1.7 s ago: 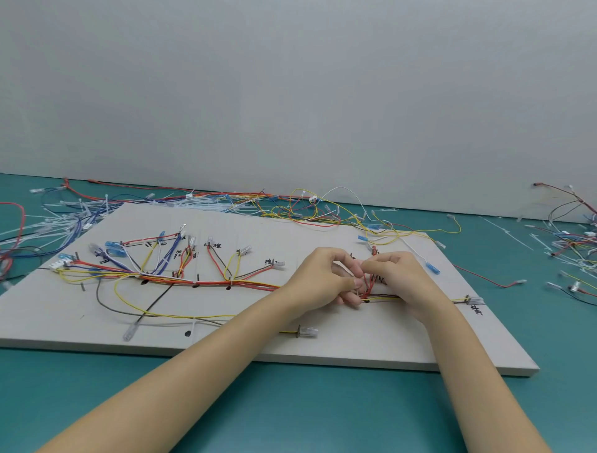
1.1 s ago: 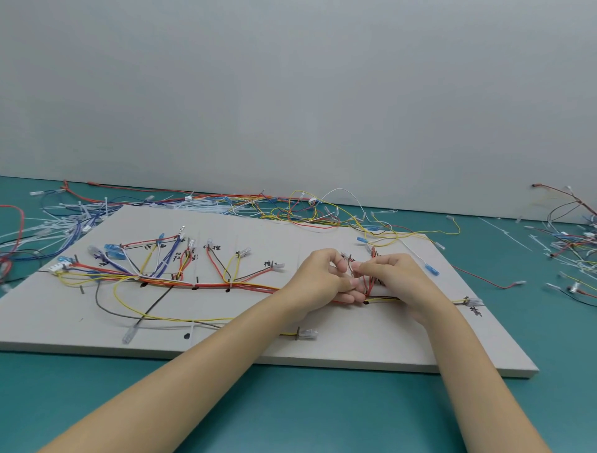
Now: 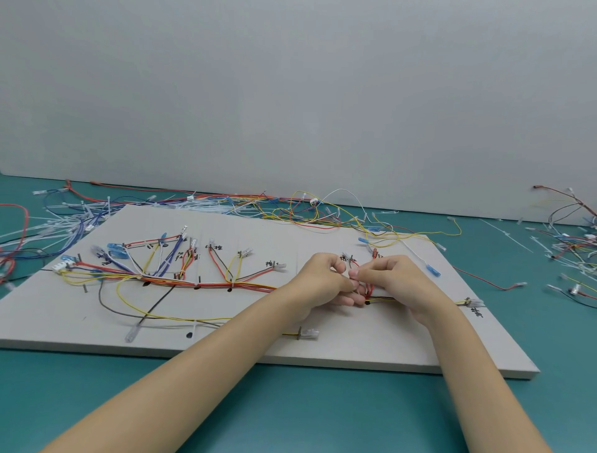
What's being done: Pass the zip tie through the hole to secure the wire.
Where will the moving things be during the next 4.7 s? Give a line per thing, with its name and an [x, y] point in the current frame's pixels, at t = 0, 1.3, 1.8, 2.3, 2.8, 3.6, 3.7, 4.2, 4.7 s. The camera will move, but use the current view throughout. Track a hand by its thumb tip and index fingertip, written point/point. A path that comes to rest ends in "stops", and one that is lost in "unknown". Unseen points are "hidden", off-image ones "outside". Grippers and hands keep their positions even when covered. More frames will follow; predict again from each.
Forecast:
left hand: [355, 283]/[344, 268] [354, 285]/[341, 268] [351, 284]/[342, 269] [357, 282]/[350, 269] [359, 280]/[363, 278] [360, 285]/[360, 286] [360, 284]/[360, 287] stops
right hand: [348, 273]/[351, 282] [348, 273]/[354, 282] [351, 267]/[353, 280] [352, 270]/[356, 283] [353, 267]/[357, 281] [353, 265]/[358, 281] [353, 264]/[358, 281] [351, 267]/[357, 281] [370, 268]/[364, 284]

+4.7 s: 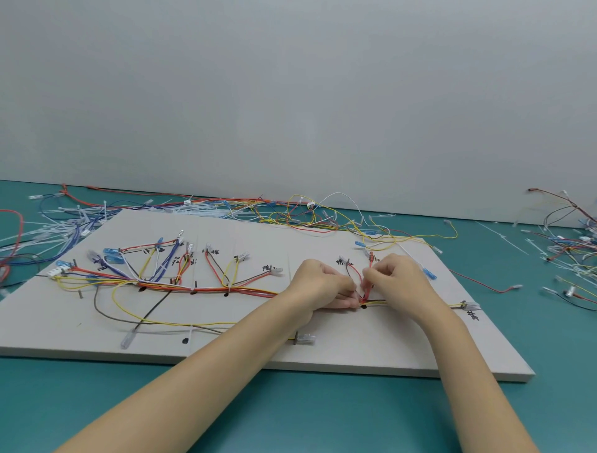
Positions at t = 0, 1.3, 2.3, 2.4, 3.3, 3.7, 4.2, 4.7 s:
right hand: [366, 272]/[361, 288] [351, 277]/[354, 281] [352, 277]/[354, 285] [353, 276]/[355, 283] [352, 270]/[354, 278] [353, 275]/[355, 284] [352, 273]/[355, 279] [352, 271]/[352, 275]

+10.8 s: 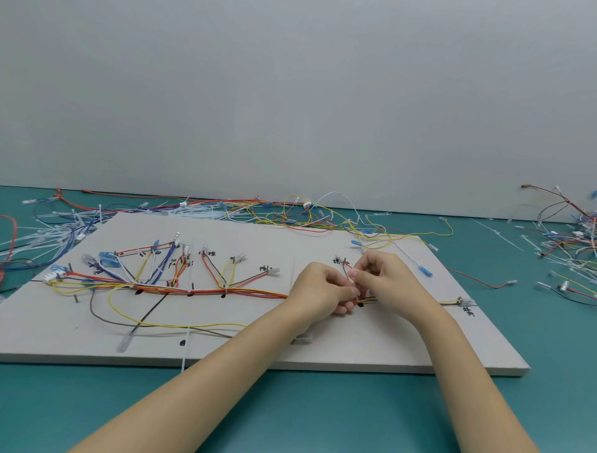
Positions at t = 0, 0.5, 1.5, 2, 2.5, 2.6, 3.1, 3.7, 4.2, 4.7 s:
white zip tie: [356, 290] [356, 289] [357, 289] [357, 289] [352, 279] [351, 278] [356, 284] [358, 284] [363, 277] [363, 283]
left hand: [356, 289]/[356, 295] [356, 289]/[355, 296] [355, 289]/[353, 298] [357, 290]/[355, 299] [354, 291]/[353, 303] [355, 290]/[354, 303] [359, 291]/[357, 303] [358, 286]/[355, 299] [358, 288]/[355, 298] [294, 227]/[299, 239]
right hand: [351, 271]/[355, 277] [348, 276]/[354, 278] [353, 265]/[359, 272] [351, 275]/[356, 278] [351, 272]/[354, 276] [352, 270]/[355, 275] [354, 272]/[356, 277] [356, 277]/[361, 283] [368, 245]/[366, 256] [369, 270]/[360, 279]

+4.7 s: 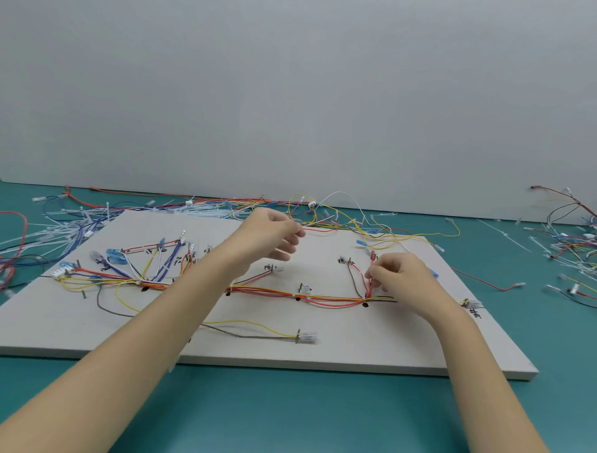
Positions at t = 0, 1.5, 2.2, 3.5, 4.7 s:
left hand: [299, 227]/[304, 239] [298, 296]/[296, 296] stops
right hand: [374, 270]/[365, 279] [368, 267]/[377, 274] [355, 261]/[356, 266] [357, 262]/[350, 265] [383, 259]/[379, 269]

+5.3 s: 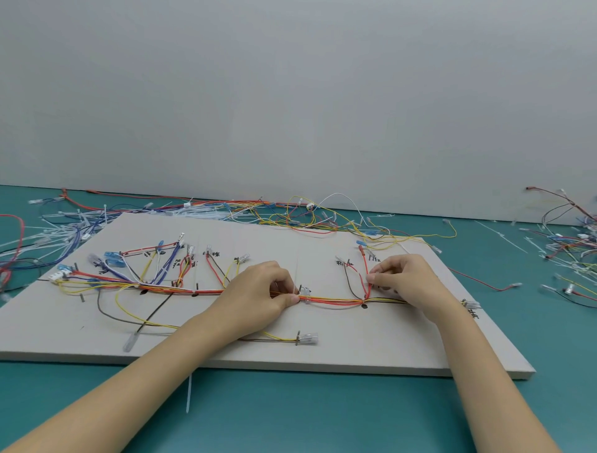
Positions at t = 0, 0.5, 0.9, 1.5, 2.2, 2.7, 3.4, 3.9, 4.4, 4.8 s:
white zip tie: [364, 283] [365, 281] [364, 277] [365, 276] [365, 277] [363, 274] [359, 279] [363, 268] [356, 256] hidden
left hand: [298, 295]/[295, 298] [298, 296]/[294, 297] [298, 295]/[294, 297] [298, 294]/[295, 295] [298, 295]/[295, 297] [298, 294]/[294, 295] [297, 287]/[293, 292] [298, 285]/[293, 290] [296, 281]/[291, 278] [242, 294]/[237, 244]
right hand: [367, 278]/[370, 278] [370, 264]/[370, 265] [385, 247]/[383, 272] [421, 290]/[412, 289] [431, 288]/[432, 288] [427, 286]/[418, 286] [355, 295]/[337, 287] [359, 280]/[347, 281] [341, 270]/[340, 273] [341, 274]/[327, 249]

